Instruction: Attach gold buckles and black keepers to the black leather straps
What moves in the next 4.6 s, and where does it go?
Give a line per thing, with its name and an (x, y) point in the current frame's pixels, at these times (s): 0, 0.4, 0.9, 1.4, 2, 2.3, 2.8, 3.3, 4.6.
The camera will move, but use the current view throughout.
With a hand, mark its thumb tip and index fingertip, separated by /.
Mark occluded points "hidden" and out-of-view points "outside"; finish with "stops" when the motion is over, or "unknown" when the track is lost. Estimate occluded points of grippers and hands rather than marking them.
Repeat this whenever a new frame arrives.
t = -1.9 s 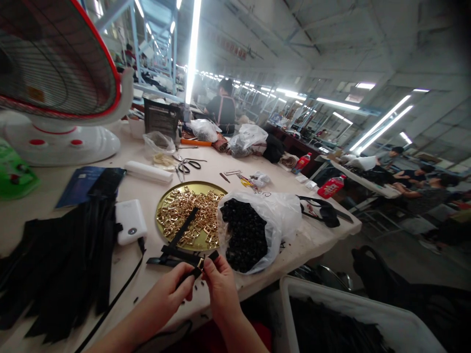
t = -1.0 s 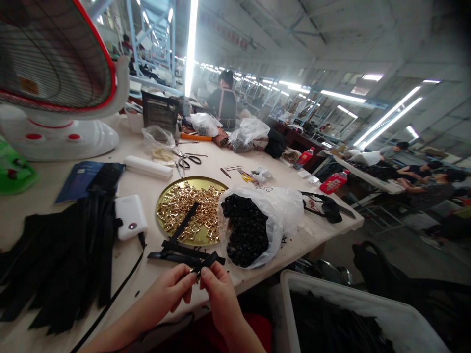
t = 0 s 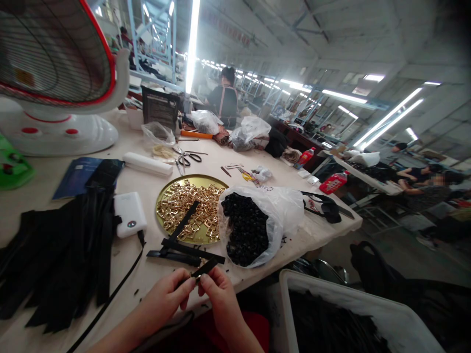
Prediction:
black leather strap with gold buckle: (199, 274) (196, 275) (194, 273) (200, 269) (194, 262) (199, 262) (199, 265) (199, 269) (193, 269)
small black keeper loop: hidden hidden hidden hidden (224, 243) (207, 261) (205, 264) (203, 268) hidden
left hand: (199, 278)/(192, 294) (199, 280)/(191, 295) (199, 278)/(187, 292) (198, 273)/(200, 270) (197, 261)/(196, 268) (199, 265)/(198, 274) (199, 270)/(199, 278) (199, 273)/(196, 281) (194, 274)/(192, 279)
right hand: (202, 275)/(200, 278) (200, 275)/(198, 278) (201, 275)/(200, 275) (205, 272)/(200, 277) (225, 243)/(223, 245) (207, 259)/(203, 262) (202, 270)/(197, 263) (209, 261)/(213, 266) (231, 245)/(227, 243)

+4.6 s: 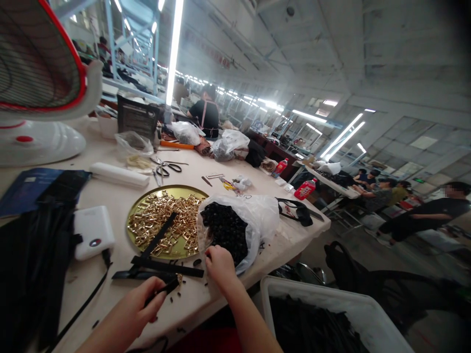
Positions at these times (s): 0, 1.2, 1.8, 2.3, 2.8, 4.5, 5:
black leather strap with gold buckle: (166, 287) (169, 283) (168, 284) (175, 274) (176, 277) hidden hidden
small black keeper loop: hidden (213, 264) (214, 257) (190, 268) (189, 272) hidden hidden
left hand: (167, 293)/(164, 299) (171, 287)/(168, 293) (170, 290)/(167, 295) (179, 280)/(176, 287) (178, 281)/(175, 288) unknown
right hand: (210, 258)/(206, 255) (214, 268)/(211, 262) (214, 258)/(211, 258) (194, 268)/(193, 256) (194, 271)/(184, 274) unknown

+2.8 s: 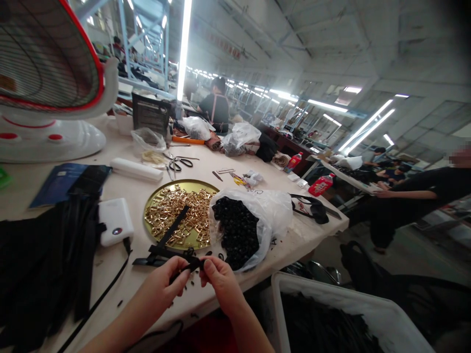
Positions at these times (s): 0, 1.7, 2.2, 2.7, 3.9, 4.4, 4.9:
black leather strap with gold buckle: (189, 267) hidden hidden (194, 265) (188, 278) (186, 279) (186, 286)

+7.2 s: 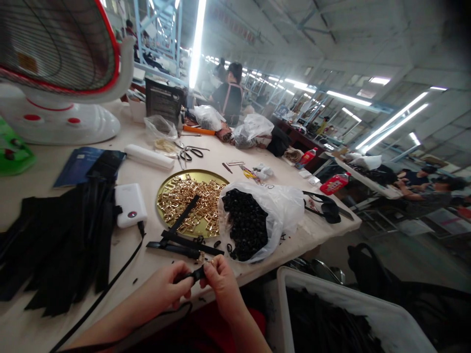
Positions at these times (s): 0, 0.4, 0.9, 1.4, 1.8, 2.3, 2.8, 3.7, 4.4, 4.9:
black leather strap with gold buckle: (195, 276) (196, 280) (199, 276) (198, 278) (199, 279) (197, 285) (194, 279) (193, 281) (190, 284) (184, 280)
left hand: (196, 280)/(192, 286) (197, 283)/(198, 285) (201, 279)/(200, 280) (199, 283)/(199, 284) (198, 282)/(197, 284) (195, 294)/(188, 306) (188, 286)/(184, 299) (188, 288)/(186, 290) (184, 291)/(190, 294) (182, 283)/(187, 285)
right hand: (205, 264)/(211, 270) (200, 275)/(206, 270) (203, 270)/(206, 269) (204, 270)/(207, 269) (203, 277)/(205, 276) (204, 284)/(202, 284) (201, 286)/(199, 274) (204, 279)/(207, 276) (199, 289)/(198, 282) (189, 292)/(184, 273)

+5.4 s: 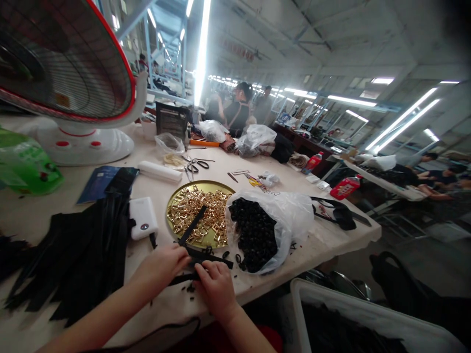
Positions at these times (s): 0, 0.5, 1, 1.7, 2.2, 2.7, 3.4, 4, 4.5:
black leather strap with gold buckle: (184, 278) (159, 276) stops
black leather strap: (194, 225) (196, 250) (216, 263) (207, 263) (208, 264) (211, 272) (212, 273) (208, 273) (208, 276)
small black keeper loop: hidden hidden hidden (245, 248) (239, 248) (224, 256) (225, 265) (220, 271) (220, 272)
right hand: (196, 280)/(196, 265) (214, 267)/(214, 252) (238, 251)/(231, 251) (247, 252)/(245, 249) (239, 253)/(241, 251) (228, 266)/(227, 263) (229, 267)/(231, 267) (224, 274)/(225, 268) (223, 277)/(223, 271)

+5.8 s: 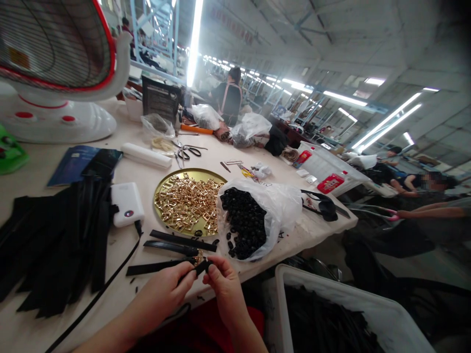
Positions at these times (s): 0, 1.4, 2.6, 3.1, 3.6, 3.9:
black leather strap: (198, 269) (198, 275) (196, 273) (195, 273) (195, 261) (191, 257)
small black keeper loop: (207, 265) hidden hidden hidden (216, 256) (218, 262)
left hand: (197, 272)/(196, 287) (196, 277)/(200, 284) (196, 275)/(197, 285) (195, 273)/(199, 281) (193, 265)/(196, 274) (190, 261)/(192, 270)
right hand: (211, 267)/(210, 260) (203, 274)/(200, 268) (201, 273)/(199, 271) (200, 275)/(198, 269) (216, 262)/(213, 258) (219, 240)/(213, 235)

